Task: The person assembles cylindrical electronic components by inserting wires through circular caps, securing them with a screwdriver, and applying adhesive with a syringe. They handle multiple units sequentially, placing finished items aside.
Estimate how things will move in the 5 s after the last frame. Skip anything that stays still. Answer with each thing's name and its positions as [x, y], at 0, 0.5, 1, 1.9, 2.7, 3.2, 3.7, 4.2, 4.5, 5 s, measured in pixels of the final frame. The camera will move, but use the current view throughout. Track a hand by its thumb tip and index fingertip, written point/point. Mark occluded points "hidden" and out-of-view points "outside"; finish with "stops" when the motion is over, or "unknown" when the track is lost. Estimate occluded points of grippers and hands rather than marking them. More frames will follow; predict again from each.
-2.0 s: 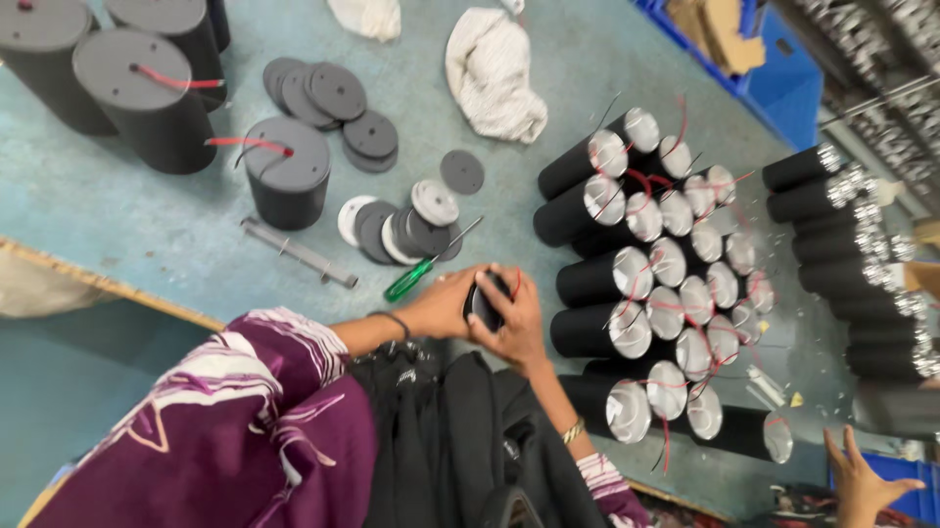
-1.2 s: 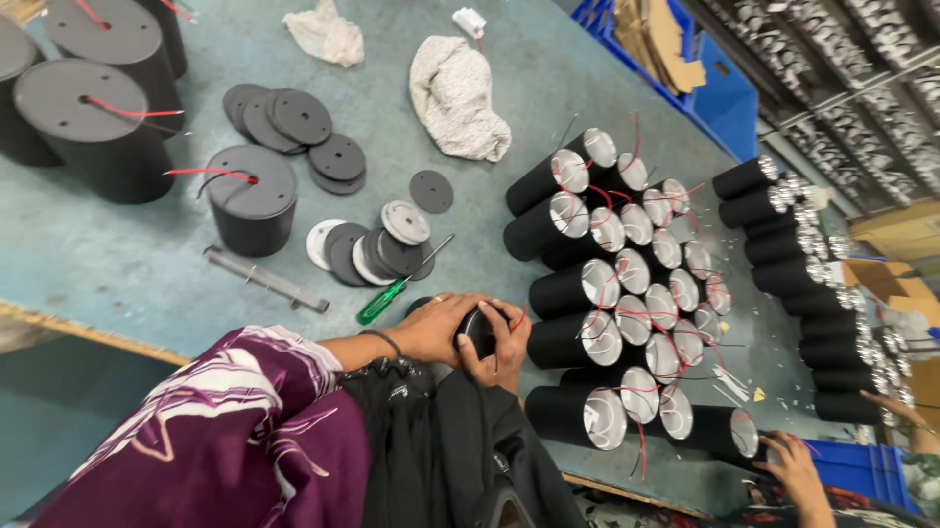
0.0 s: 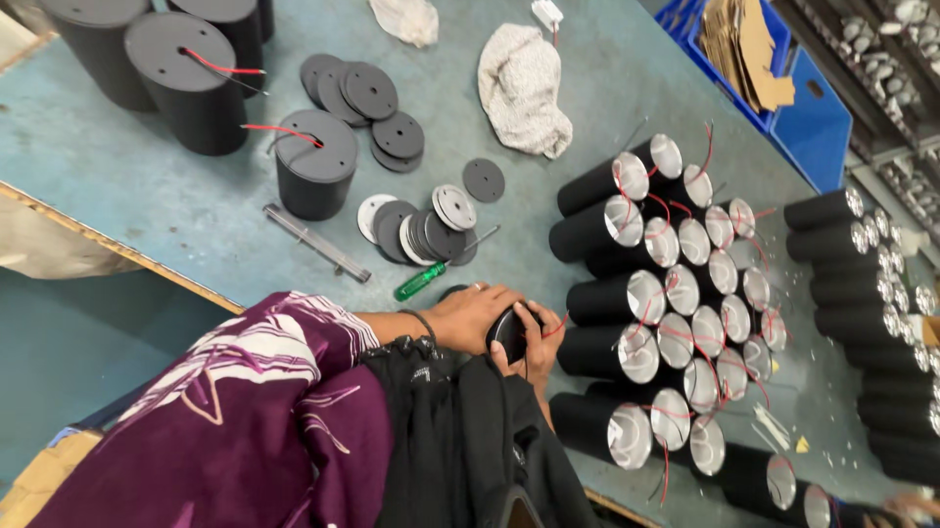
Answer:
black cylinder with grey cap and wires: [491, 323] [495, 327] [495, 332] [492, 338] [494, 337] [492, 337] [492, 337] [493, 341] [489, 345] [479, 352]
left hand: [497, 348]/[524, 299] [494, 365]/[530, 309] [493, 371]/[527, 317] [486, 375]/[526, 324] [492, 384]/[530, 327] [493, 382]/[528, 325] [488, 382]/[526, 324] [488, 386]/[528, 329] [474, 392]/[530, 335] [461, 391]/[520, 347]
right hand: [491, 342]/[518, 307] [492, 347]/[524, 317] [492, 350]/[524, 323] [486, 353]/[523, 331] [500, 350]/[538, 335] [501, 349]/[536, 336] [499, 349]/[535, 335] [500, 354]/[536, 340] [491, 366]/[530, 349] [475, 377]/[511, 355]

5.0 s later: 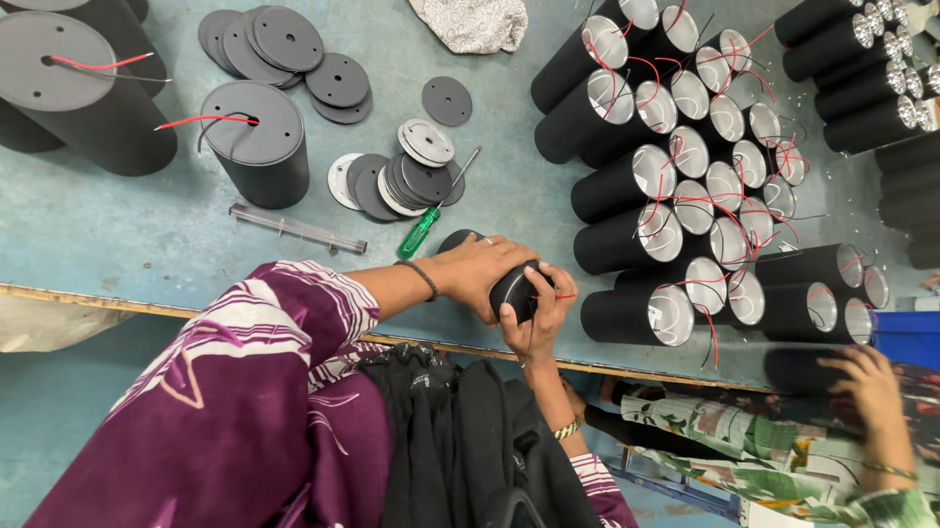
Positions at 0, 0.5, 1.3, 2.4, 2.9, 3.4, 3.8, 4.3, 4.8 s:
black cylinder with grey cap and wires: [495, 279] [491, 274] [487, 290] [507, 225] stops
left hand: [490, 320]/[534, 260] [494, 318]/[526, 250] [469, 335]/[511, 256] [514, 266]/[539, 197] [517, 264]/[531, 195] [510, 268]/[545, 205] [508, 268]/[552, 213] [505, 270]/[548, 212] [507, 267]/[546, 205]
right hand: [499, 303]/[528, 271] [501, 292]/[528, 259] [493, 314]/[518, 277] [527, 237]/[544, 204] [521, 235]/[540, 202] [525, 254]/[544, 218] [521, 268]/[534, 230] [520, 266]/[536, 230] [523, 254]/[538, 220]

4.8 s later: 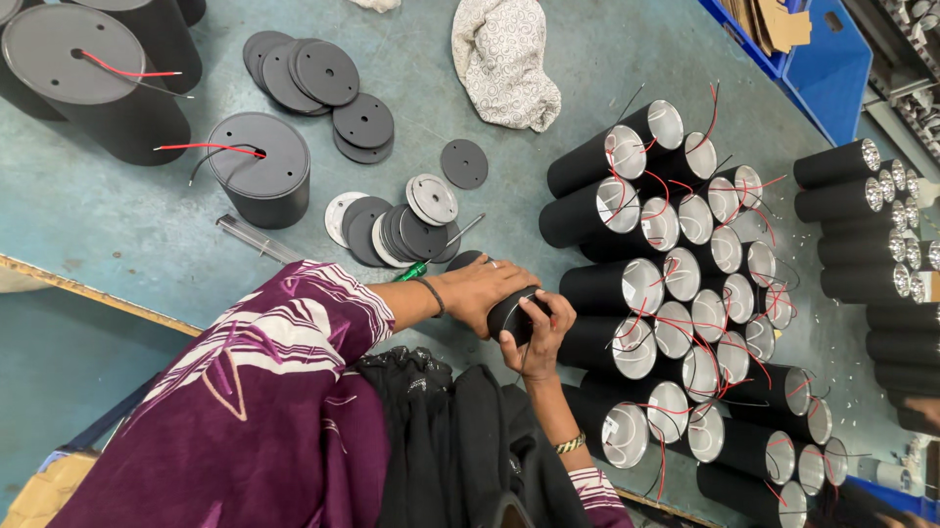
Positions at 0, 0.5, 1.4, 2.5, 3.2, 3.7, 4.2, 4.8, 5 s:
black cylinder with grey cap and wires: [495, 301] [496, 297] [477, 323] [474, 334] [488, 334] stops
left hand: [482, 336]/[535, 286] [484, 335]/[532, 280] [462, 357]/[519, 300] [487, 380]/[523, 324] [462, 370]/[538, 336] [468, 372]/[543, 342] [471, 373]/[536, 329] [478, 385]/[536, 334] [478, 387]/[536, 335]
right hand: [499, 330]/[523, 301] [503, 316]/[532, 288] [489, 341]/[516, 313] [520, 346]/[548, 325] [466, 372]/[480, 339] [479, 377]/[498, 350] [488, 363]/[512, 342] [498, 363]/[522, 347] [501, 362]/[526, 346]

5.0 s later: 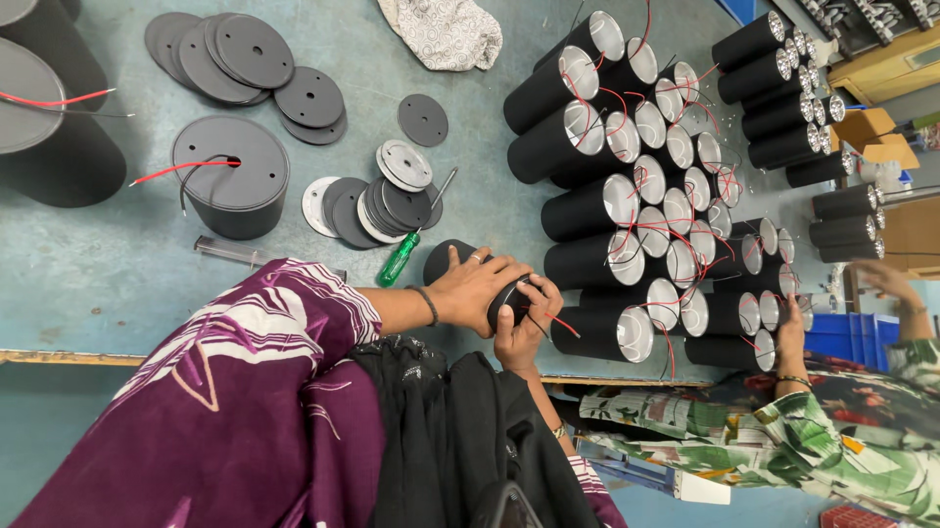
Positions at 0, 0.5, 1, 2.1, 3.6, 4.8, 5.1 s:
black cylinder with grey cap and wires: [482, 287] [481, 288] [485, 286] [482, 277] [219, 282] [330, 256] [330, 254]
flat metal pin spanner: [253, 257] [253, 257] [253, 257] [253, 257] [298, 247] [345, 225] [334, 272]
left hand: [488, 333]/[528, 271] [488, 333]/[528, 273] [481, 323]/[540, 272] [481, 316]/[531, 258] [276, 312]/[152, 239] [349, 291]/[358, 198] [345, 289]/[363, 195]
right hand: [506, 304]/[524, 283] [700, 293]/[710, 273] [672, 273]/[670, 249] [489, 307]/[503, 274] [322, 235]/[329, 220] [389, 210]/[373, 187] [386, 239]/[365, 219]

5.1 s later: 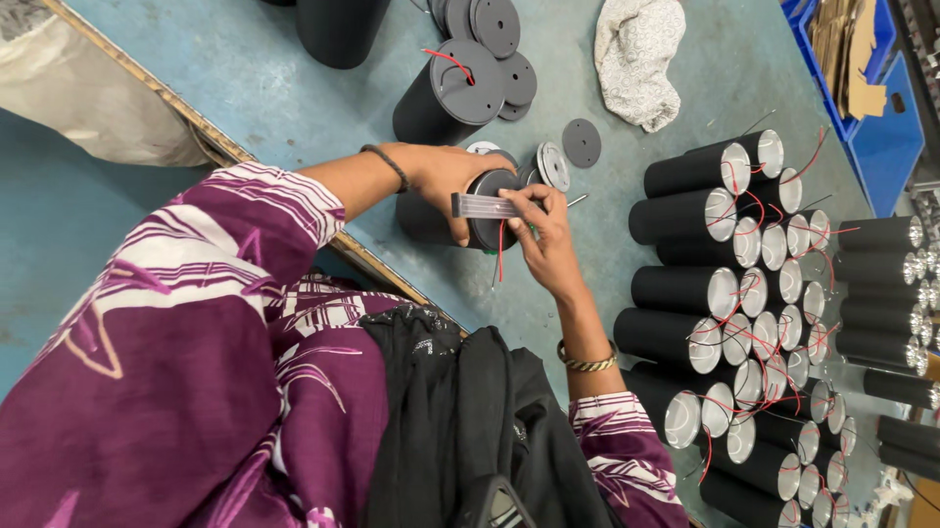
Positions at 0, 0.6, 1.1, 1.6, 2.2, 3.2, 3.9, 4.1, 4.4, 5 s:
black cylinder with grey cap and wires: [458, 210] [470, 218] [468, 231] [470, 232] [469, 238] [487, 227] [479, 228] [474, 229] [471, 229] [477, 237]
flat metal pin spanner: [496, 207] [522, 218] [518, 246] [512, 257] [528, 255] [536, 250] [515, 265] [519, 255] [523, 237] [539, 255]
left hand: [456, 243]/[508, 178] [479, 261]/[515, 180] [475, 276]/[515, 202] [478, 283]/[518, 204] [492, 285]/[516, 208] [494, 269]/[547, 204] [517, 285]/[528, 208] [501, 284]/[524, 205] [503, 274]/[519, 201] [504, 287]/[533, 219]
right hand: [510, 220]/[505, 195] [513, 233]/[559, 181] [516, 242]/[531, 221] [508, 260]/[529, 227] [529, 238]/[563, 199] [539, 224]/[543, 218] [502, 279]/[532, 239] [510, 263]/[535, 232] [517, 241]/[536, 232] [544, 244]/[557, 228]

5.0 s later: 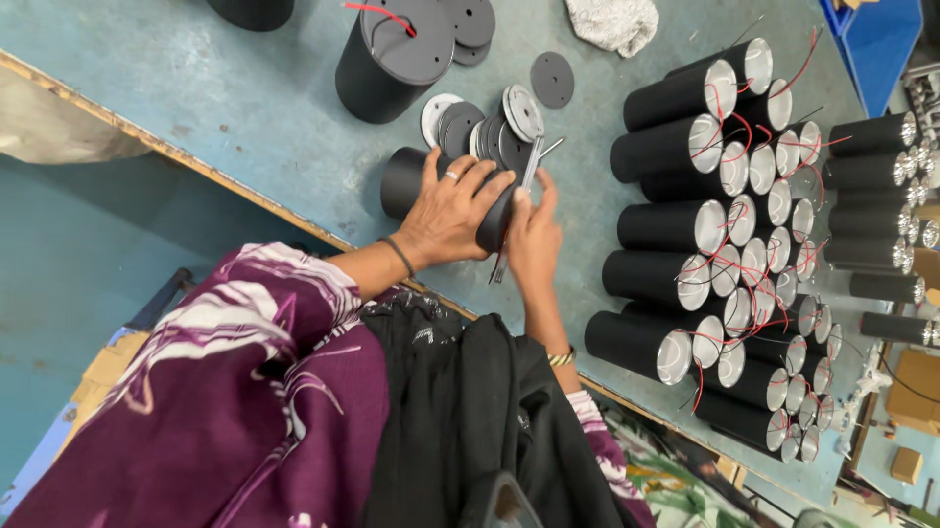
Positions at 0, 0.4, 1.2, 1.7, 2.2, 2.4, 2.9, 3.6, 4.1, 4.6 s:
black cylinder with grey cap and wires: [449, 199] [437, 193] outside outside stops
black cylinder with grey cap and wires: [394, 56] [394, 56] [394, 56] [389, 48] outside outside outside outside stops
flat metal pin spanner: [519, 208] [608, 181] [538, 222] [554, 237] [555, 222] [557, 214] [558, 220] [556, 232] stops
open black cylinder with silver interior: [680, 98] [680, 98] [680, 98] [680, 98] [680, 98] [680, 98] [680, 98] [662, 96] [521, 89] [413, 103]
left hand: [486, 246]/[507, 171] [470, 237]/[474, 155] outside [413, 110]/[338, 4] [384, 22]/outside [371, 64]/[311, 24] outside [524, 182]/[524, 167] [492, 145]/[493, 56] [403, 154]/[410, 120]
right hand: [522, 195]/[535, 175] [607, 178]/[608, 165] [536, 204]/[551, 193] [548, 225]/[565, 219] [544, 213]/[556, 206] [542, 213]/[553, 205] [543, 220]/[562, 206] [646, 86]/[677, 73] [540, 137]/[552, 120] [465, 149]/[446, 136]

